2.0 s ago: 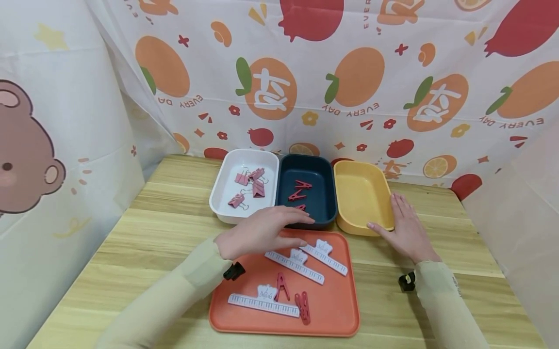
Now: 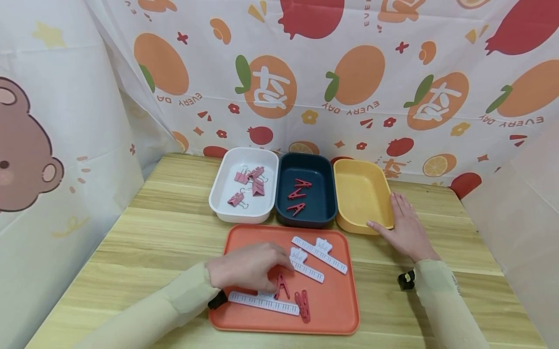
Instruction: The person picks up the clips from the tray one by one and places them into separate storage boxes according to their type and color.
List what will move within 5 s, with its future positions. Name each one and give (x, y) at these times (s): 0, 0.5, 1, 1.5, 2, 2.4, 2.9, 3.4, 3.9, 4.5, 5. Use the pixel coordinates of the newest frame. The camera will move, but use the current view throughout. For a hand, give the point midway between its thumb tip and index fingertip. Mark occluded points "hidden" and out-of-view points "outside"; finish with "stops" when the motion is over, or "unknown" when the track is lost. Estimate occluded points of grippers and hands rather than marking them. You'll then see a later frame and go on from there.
red clothespin: (282, 285) (285, 285) (285, 284) (284, 276) (285, 277) (287, 276) (289, 271) (292, 261) (291, 255) (291, 250) (292, 247)
left hand: (273, 284) (277, 290) (276, 294) (274, 281) (275, 282) (276, 281) (277, 276) (281, 266) (281, 259) (281, 255) (281, 253)

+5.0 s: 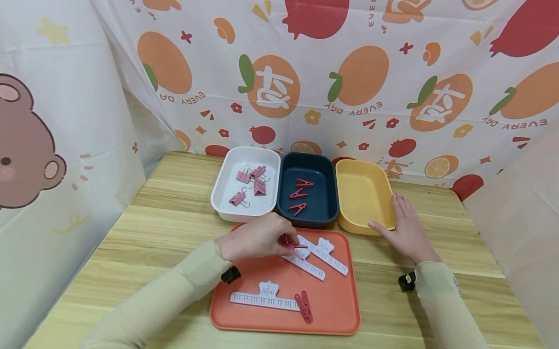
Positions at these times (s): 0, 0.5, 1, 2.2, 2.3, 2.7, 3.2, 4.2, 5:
red clothespin: (293, 247) (295, 243) (299, 236) (306, 213) (307, 210) (309, 204) (309, 199) (312, 184) (318, 182)
left hand: (282, 253) (283, 248) (289, 239) (294, 216) (295, 214) (296, 208) (296, 202) (299, 186) (303, 180)

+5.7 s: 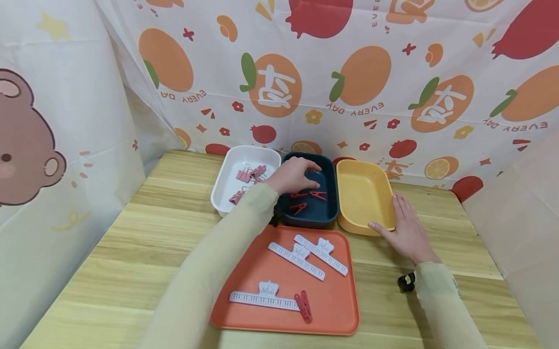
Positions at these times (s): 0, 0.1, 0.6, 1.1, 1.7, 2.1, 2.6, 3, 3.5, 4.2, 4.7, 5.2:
left hand: (306, 178) (306, 178) (311, 183) (318, 189) (319, 203) (318, 211) (316, 222) (317, 232) (315, 247) (308, 269) (303, 286) (301, 300)

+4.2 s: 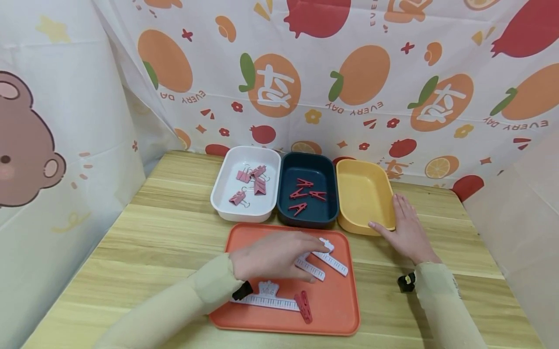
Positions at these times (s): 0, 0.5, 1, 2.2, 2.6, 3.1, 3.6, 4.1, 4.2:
red clothespin: (304, 306) (304, 306) (304, 306) (304, 306) (305, 306) (304, 304) (306, 300) (306, 295) (306, 295)
left hand: (308, 269) (303, 286) (300, 300) (291, 309) (290, 311) (290, 309) (292, 304) (293, 299) (293, 299)

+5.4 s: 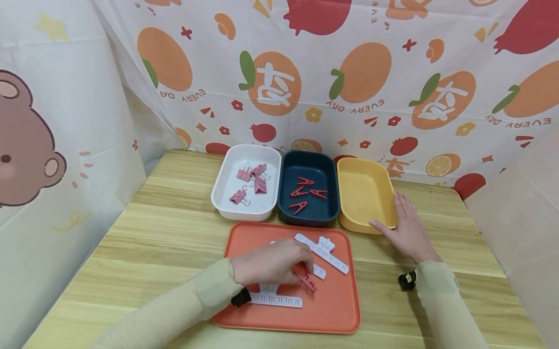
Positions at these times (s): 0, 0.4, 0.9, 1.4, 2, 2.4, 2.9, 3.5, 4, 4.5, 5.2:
red clothespin: (305, 277) (305, 271) (305, 265) (305, 260) (304, 256) (304, 253) (305, 250) (306, 238) (304, 228) (304, 221) (305, 209)
left hand: (294, 282) (294, 275) (293, 267) (293, 263) (291, 260) (291, 255) (290, 251) (292, 240) (289, 230) (290, 223) (290, 211)

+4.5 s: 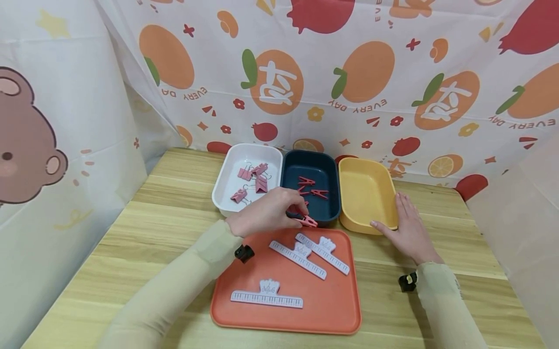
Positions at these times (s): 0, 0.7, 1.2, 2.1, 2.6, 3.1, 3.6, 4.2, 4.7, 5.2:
red clothespin: (306, 221) (307, 209) (308, 201) (308, 192) (309, 185) (306, 178) (304, 171) (302, 159) (299, 156) (298, 179)
left hand: (292, 223) (292, 211) (292, 201) (292, 192) (293, 185) (290, 179) (289, 173) (288, 160) (290, 158) (290, 153)

